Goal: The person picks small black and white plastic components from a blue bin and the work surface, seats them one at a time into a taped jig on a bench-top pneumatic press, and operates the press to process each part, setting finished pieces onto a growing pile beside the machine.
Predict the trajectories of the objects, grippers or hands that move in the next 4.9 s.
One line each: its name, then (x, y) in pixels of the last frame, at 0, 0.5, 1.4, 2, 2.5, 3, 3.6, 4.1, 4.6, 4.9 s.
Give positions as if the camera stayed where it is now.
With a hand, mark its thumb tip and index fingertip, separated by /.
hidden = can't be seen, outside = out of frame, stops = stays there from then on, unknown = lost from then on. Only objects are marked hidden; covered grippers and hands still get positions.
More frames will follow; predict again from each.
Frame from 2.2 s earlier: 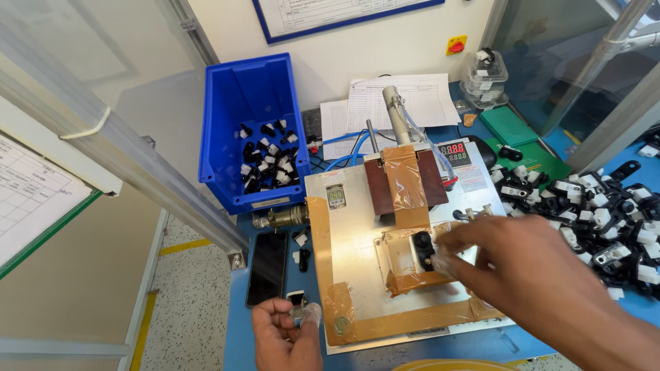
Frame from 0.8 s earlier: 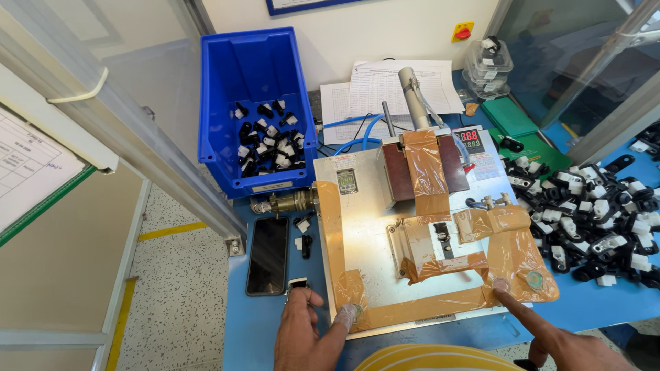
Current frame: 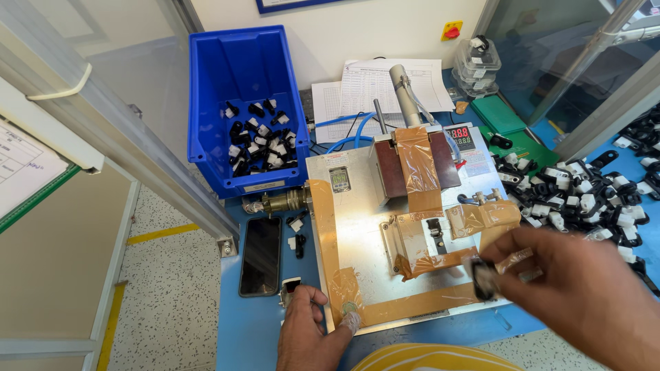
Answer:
black and white plastic switch component: (482, 279) (438, 234) stops
left hand: (356, 322)/(323, 304) (355, 313)/(316, 302) (339, 299)/(305, 277) (350, 293)/(314, 271) (382, 283)/(345, 258) (405, 282)/(366, 261) (420, 285)/(380, 259) (425, 285)/(383, 264) (382, 303)/(339, 286) (352, 315)/(312, 301)
right hand: (485, 285)/(496, 260) (434, 230)/(439, 218) (433, 229)/(440, 216) (516, 354)/(530, 281) (520, 345)/(516, 288) (525, 336)/(498, 283) (516, 338)/(493, 277) (531, 329)/(496, 274) (516, 331)/(475, 272) (512, 333)/(477, 279)

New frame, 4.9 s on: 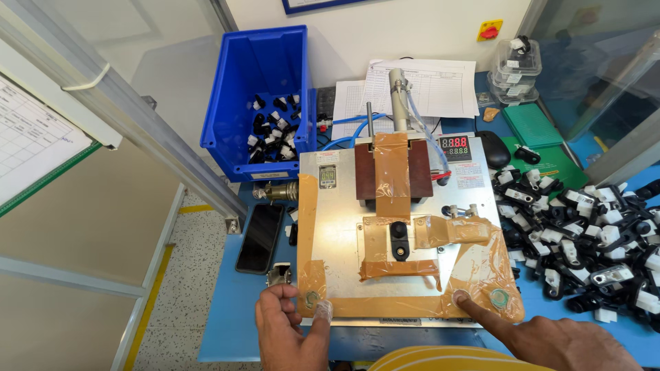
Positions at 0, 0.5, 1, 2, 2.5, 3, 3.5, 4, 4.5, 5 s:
black and white plastic switch component: (399, 240) (399, 241) (399, 243) (492, 320) (398, 245) stops
left hand: (328, 308)/(293, 288) (326, 313)/(293, 298) (323, 293)/(294, 283) (327, 295)/(297, 278) (333, 311)/(300, 286) (326, 287)/(289, 264) (319, 275)/(286, 249) (320, 281)/(287, 258) (346, 274)/(311, 243) (349, 277)/(312, 246)
right hand: (493, 361)/(472, 299) (422, 255)/(430, 237) (411, 239)/(417, 226) (498, 322)/(497, 292) (406, 237)/(416, 232) (409, 239)/(415, 235) (406, 238)/(414, 232) outside/(539, 315) outside/(526, 321) outside/(514, 320)

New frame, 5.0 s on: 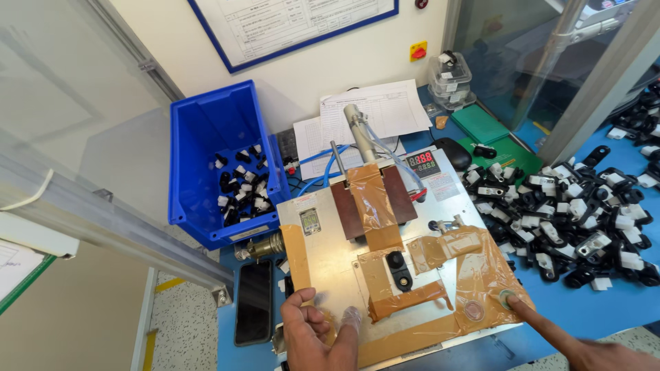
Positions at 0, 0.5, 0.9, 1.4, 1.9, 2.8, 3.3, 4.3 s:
black and white plastic switch component: (579, 278) (579, 278) (579, 278) (579, 278) (574, 278) (543, 306) (549, 342) (526, 351)
left hand: (356, 315)/(310, 293) (373, 314)/(322, 290) (396, 273)/(334, 246) (391, 263)/(322, 227) (390, 266)/(327, 221) (407, 290)/(370, 255) (395, 290)/(371, 262) (405, 272)/(392, 248)
right hand: (548, 363)/(522, 308) (546, 360)/(514, 299) (562, 317)/(567, 294) (595, 310)/(601, 297) (563, 289)/(555, 264) (545, 315)/(529, 284) (545, 344)/(520, 292) (543, 351)/(539, 327)

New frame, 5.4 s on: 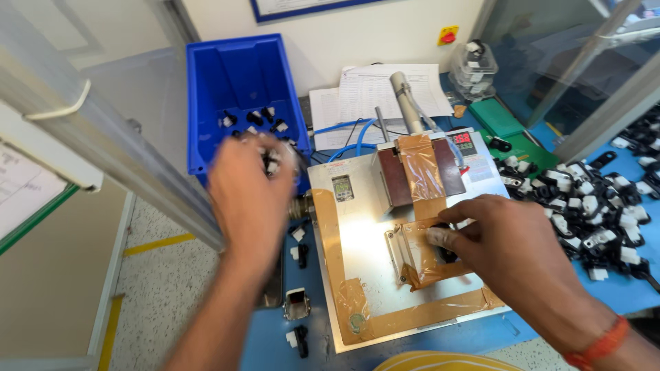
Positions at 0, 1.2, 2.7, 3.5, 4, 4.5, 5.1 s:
left hand: (288, 148)/(271, 145) (432, 258)/(421, 226) (337, 332)/(307, 328) (355, 324)/(319, 308) (351, 288)/(320, 269) (346, 292)/(318, 269) (355, 284)/(321, 265)
right hand: (441, 241)/(452, 230) (533, 347)/(517, 294) (520, 360)/(494, 286) (470, 306)/(459, 253) (453, 307)/(460, 254) (535, 302)/(554, 281) (530, 289)/(542, 297)

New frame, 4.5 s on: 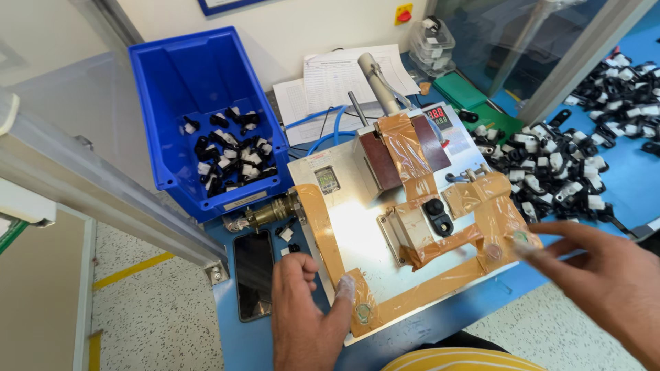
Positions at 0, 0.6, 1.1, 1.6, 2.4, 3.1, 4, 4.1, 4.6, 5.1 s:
black and white plastic switch component: (438, 217) (438, 217) (438, 217) (438, 217) (438, 217) (438, 217) (479, 170) (512, 172) (518, 296) (524, 310)
left hand: (348, 283)/(316, 265) (355, 273)/(318, 260) (375, 255)/(338, 242) (381, 247)/(342, 230) (346, 305)/(307, 301) (347, 316)/(306, 318) (347, 312)/(306, 307) (350, 313)/(310, 308) (359, 308)/(320, 302) (360, 310)/(319, 298)
right hand: (524, 258)/(537, 235) (513, 247)/(523, 253) (498, 258)/(515, 257) (495, 262)/(510, 259) (478, 260)/(516, 236) (480, 256)/(514, 207) (491, 184)/(491, 164) (521, 183)/(524, 169) (515, 300)/(496, 252) (513, 323)/(499, 246)

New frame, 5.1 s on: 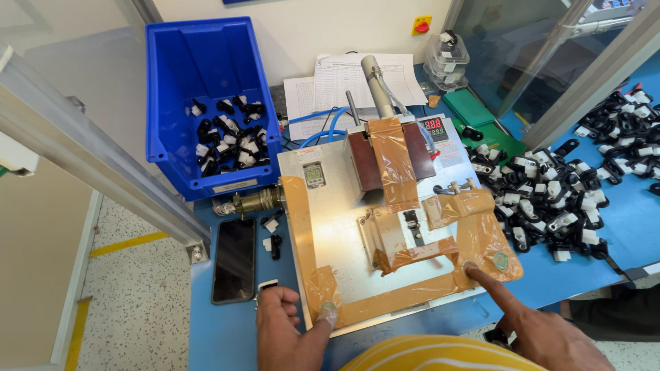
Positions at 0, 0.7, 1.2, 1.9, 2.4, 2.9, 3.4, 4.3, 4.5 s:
black and white plastic switch component: (497, 337) (417, 229) stops
left hand: (331, 312)/(293, 294) (334, 311)/(291, 295) (339, 308)/(298, 285) (330, 302)/(287, 275) (329, 306)/(285, 283) (330, 300)/(290, 273) (329, 296)/(288, 270) (369, 260)/(327, 221) (397, 226)/(348, 189)
right hand: (485, 349)/(483, 269) (424, 230)/(431, 215) (421, 223)/(431, 214) (411, 219)/(420, 208) (517, 257)/(529, 248) (515, 263)/(519, 270) (515, 265)/(523, 267) (511, 266)/(532, 274) (530, 272)/(542, 289)

